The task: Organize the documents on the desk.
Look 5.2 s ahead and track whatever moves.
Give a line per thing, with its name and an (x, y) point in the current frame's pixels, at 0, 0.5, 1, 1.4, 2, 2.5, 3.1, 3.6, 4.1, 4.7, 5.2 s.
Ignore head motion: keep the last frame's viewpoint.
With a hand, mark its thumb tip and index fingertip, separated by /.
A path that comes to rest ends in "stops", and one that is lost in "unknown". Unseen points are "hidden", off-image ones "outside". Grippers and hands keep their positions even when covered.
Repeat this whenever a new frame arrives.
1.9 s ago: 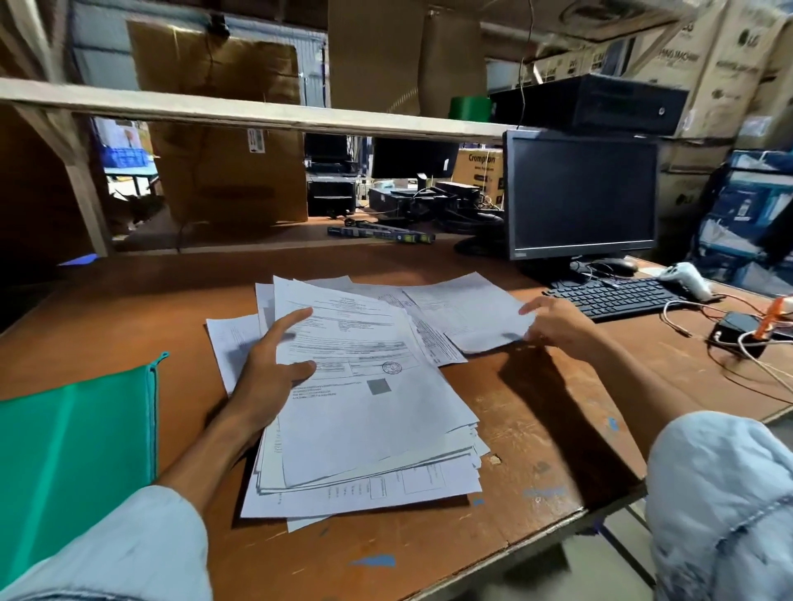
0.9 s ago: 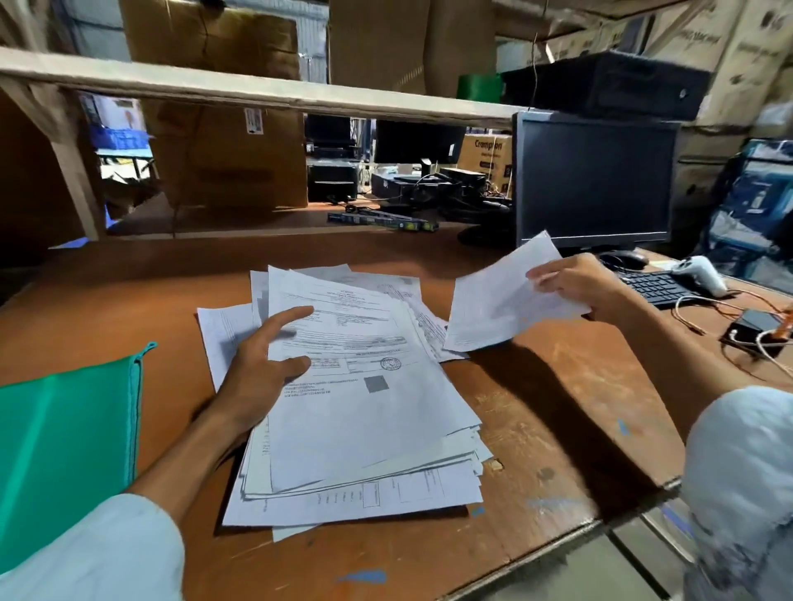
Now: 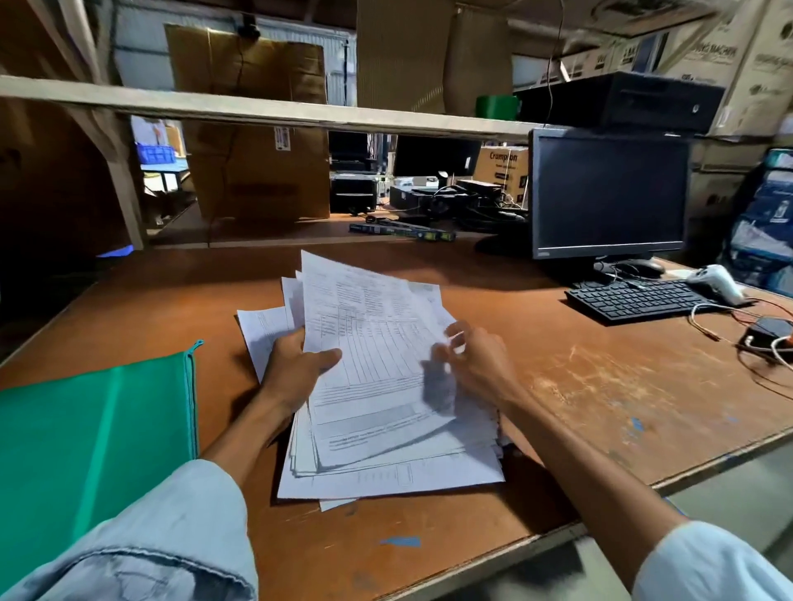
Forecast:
stack of printed documents: (384, 403) (381, 395) (344, 385) (349, 387) (358, 391) (360, 391) (364, 399) (363, 385) (363, 387) (373, 372) (309, 329)
printed sheet with table and shaded box: (375, 359) (373, 357) (334, 348) (340, 351) (348, 355) (354, 367) (354, 405) (325, 297) hidden hidden hidden
printed sheet with blue stamp: (455, 356) (456, 370) (428, 321) (436, 354) (436, 313) (476, 255) (379, 307) (382, 398) (370, 385) (371, 349) (312, 305)
left hand: (337, 353)/(342, 330) (336, 352)/(341, 325) (301, 341)/(299, 312) (305, 343)/(302, 318) (313, 348)/(310, 317) (316, 352)/(314, 318) (318, 341)/(322, 332) (314, 332)/(324, 308) (312, 334)/(315, 299) (340, 357)/(332, 300) (278, 317)/(275, 256)
right hand: (439, 344)/(447, 334) (442, 341)/(461, 352) (478, 334)/(465, 327) (439, 347)/(465, 320) (462, 300)/(467, 263) (495, 295)/(517, 253) (471, 342)/(459, 297) (453, 301)/(404, 283) (400, 305)/(407, 290) (411, 338)/(404, 313) (429, 317)/(428, 298)

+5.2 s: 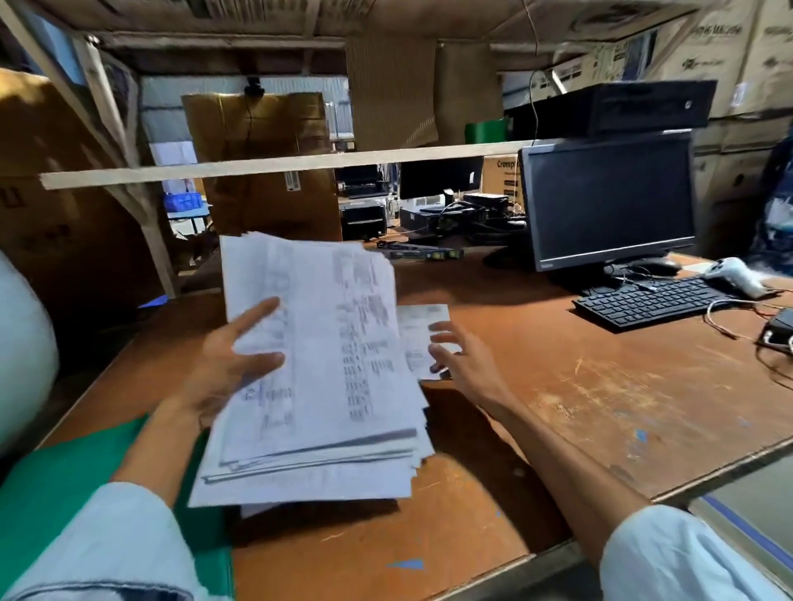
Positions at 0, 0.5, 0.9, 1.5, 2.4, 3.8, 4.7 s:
stack of printed documents: (316, 369) (273, 396) (277, 395) (280, 390) (332, 391) (384, 419) (392, 420)
printed sheet with blue stamp: (316, 347) (265, 368) (264, 373) (268, 372) (327, 368) (381, 397) hidden
invoice sheet with corner QR code: (424, 337) (409, 336) (430, 345) (582, 383) (582, 383) (490, 265) (388, 402)
printed sheet with large QR code: hidden hidden (367, 327) (472, 351) (472, 351) (472, 351) (535, 367)
left hand: (287, 361)/(281, 306) (232, 397)/(218, 353) (234, 396)/(218, 351) (240, 394)/(223, 349) (295, 386)/(290, 339) (346, 400)/(345, 354) (339, 391)/(326, 345)
right hand: (429, 346)/(427, 327) (333, 365)/(336, 336) (353, 377)/(356, 353) (385, 388)/(384, 364) (436, 389)/(432, 375) (535, 267)/(526, 246) (536, 362)/(584, 357)

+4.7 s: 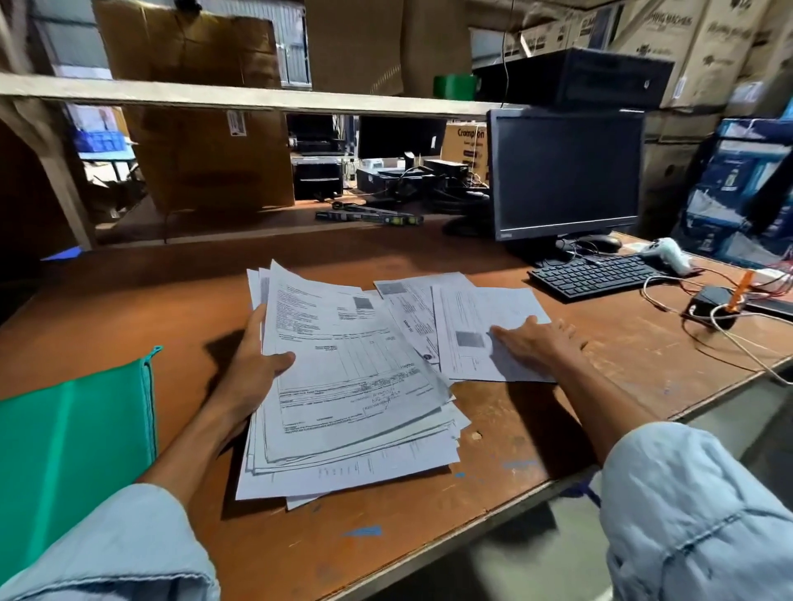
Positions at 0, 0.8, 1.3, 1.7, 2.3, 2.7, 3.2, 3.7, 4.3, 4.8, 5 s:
printed sheet with large QR code: (493, 332) (482, 349) (448, 246) (448, 222) (353, 362) (349, 361) (350, 367) (351, 366) hidden hidden hidden
printed sheet with round logo: (415, 310) (415, 310) (415, 310) (415, 310) (415, 310) (435, 310) (453, 312) (441, 304) (353, 364) stops
printed sheet with green sticker: hidden hidden (462, 366) (462, 366) (462, 366) (462, 366) (462, 366) (462, 366) (462, 366) (413, 320) (417, 319)
left hand: (292, 355)/(278, 305) (293, 361)/(278, 308) (292, 360)/(302, 320) (293, 359)/(304, 323) (295, 333)/(307, 331) (301, 362)/(277, 307) (300, 365)/(309, 325) (307, 366)/(312, 328) (279, 324)/(297, 338) (305, 364)/(284, 312) (302, 365)/(280, 294)
right hand: (494, 327)/(537, 324) (518, 344)/(512, 338) (510, 228)/(508, 214) (506, 226)/(507, 208) (402, 329)/(389, 317) (463, 310)/(482, 319) (495, 338)/(492, 327) (477, 295)/(468, 294) (394, 342)/(389, 329) (420, 326)/(448, 317) (417, 332)/(441, 323)

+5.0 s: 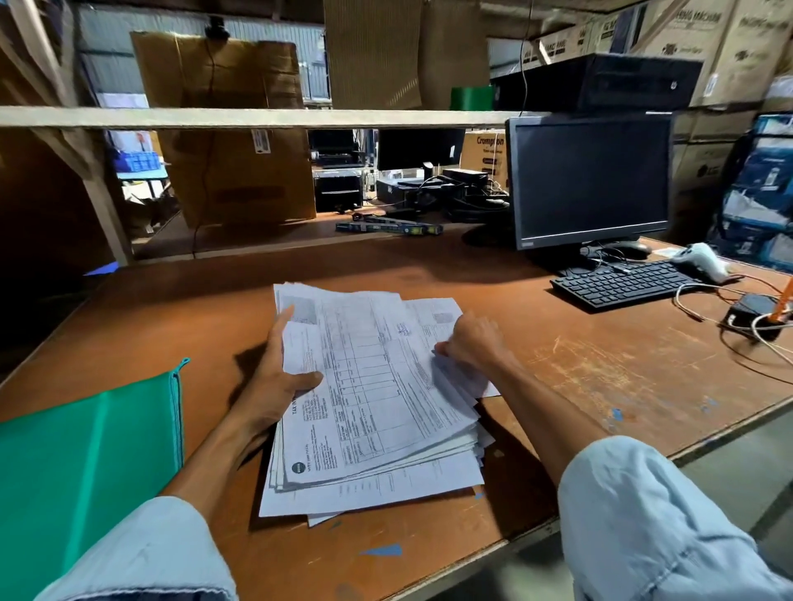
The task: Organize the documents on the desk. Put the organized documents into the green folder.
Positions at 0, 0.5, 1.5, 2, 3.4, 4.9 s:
stack of printed documents: (368, 399) (367, 394) (364, 392) (365, 391) (354, 333) (340, 280)
printed sheet with round logo: (368, 384) (356, 394) (344, 398) (341, 393) hidden hidden
printed sheet with green sticker: (436, 332) (446, 337) (467, 342) (477, 187) (353, 308) (322, 267)
left hand: (322, 378)/(301, 308) (311, 377)/(313, 327) (307, 374)/(313, 328) (309, 379)/(317, 337) (316, 323)/(274, 251) (287, 291)/(224, 230)
right hand: (436, 344)/(461, 335) (481, 352)/(477, 355) (490, 336)/(484, 321) (525, 224)/(518, 191) (397, 317)/(425, 248) (400, 280)/(435, 227)

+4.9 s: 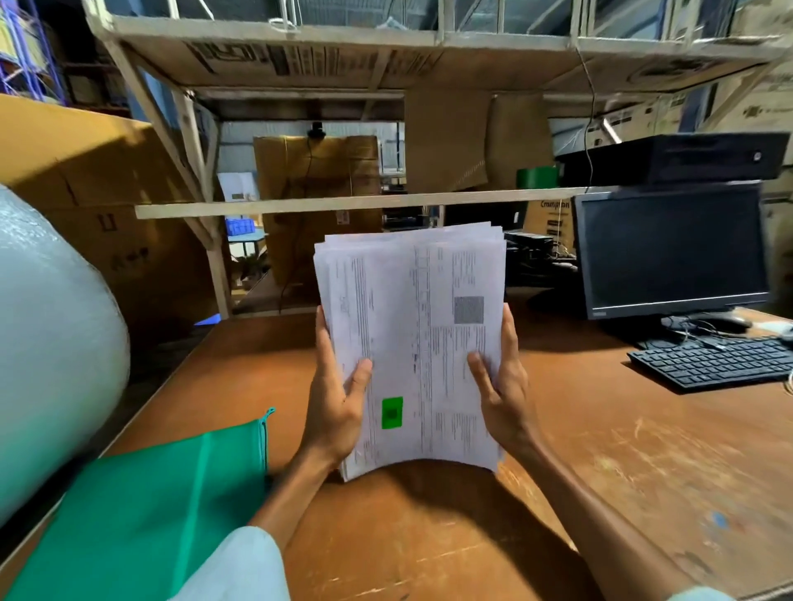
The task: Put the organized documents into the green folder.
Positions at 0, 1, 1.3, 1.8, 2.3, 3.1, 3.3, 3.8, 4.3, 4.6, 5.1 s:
stack of printed documents: (415, 351) (412, 350) (416, 316) (413, 347) (410, 356) stops
printed sheet with green sticker: (415, 353) (412, 352) (416, 319) (413, 349) stops
left hand: (369, 359)/(325, 306) (362, 337)/(333, 303) (362, 303)/(327, 263) (360, 324)/(338, 302) (352, 325)/(346, 313) (353, 326)/(345, 309) (347, 327)/(347, 310) (351, 328)/(347, 314) (353, 328)/(343, 314) (365, 364)/(319, 319) (357, 362)/(325, 319)
right hand: (470, 353)/(504, 304) (468, 341)/(489, 300) (475, 317)/(500, 271) (470, 334)/(485, 298) (415, 245)/(435, 176) (354, 279)/(363, 219) (334, 287)/(333, 228) (381, 285)/(381, 238) (473, 357)/(503, 307) (470, 350)/(497, 305) (474, 364)/(501, 316)

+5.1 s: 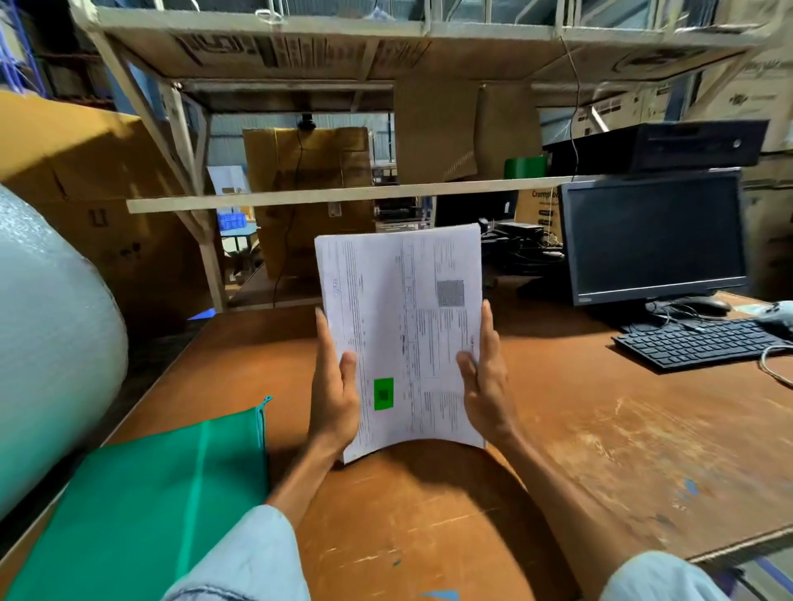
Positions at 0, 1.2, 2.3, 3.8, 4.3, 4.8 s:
stack of printed documents: (403, 337) (404, 318) (406, 345) (420, 392) (428, 388) (458, 372)
green zippered folder: (152, 496) (152, 496) (152, 496) (152, 496) (152, 496) (129, 570)
printed sheet with green sticker: (403, 337) (404, 318) (406, 345) (420, 389) (428, 385) (458, 368)
left hand: (350, 346)/(318, 306) (339, 327)/(309, 288) (339, 341)/(319, 305) (350, 373)/(360, 350) (367, 375)/(359, 348) (239, 473)/(238, 465)
right hand: (462, 346)/(487, 300) (475, 315)/(499, 275) (463, 329)/(472, 288) (460, 372)/(448, 349) (468, 379)/(459, 344) (497, 383)/(496, 351)

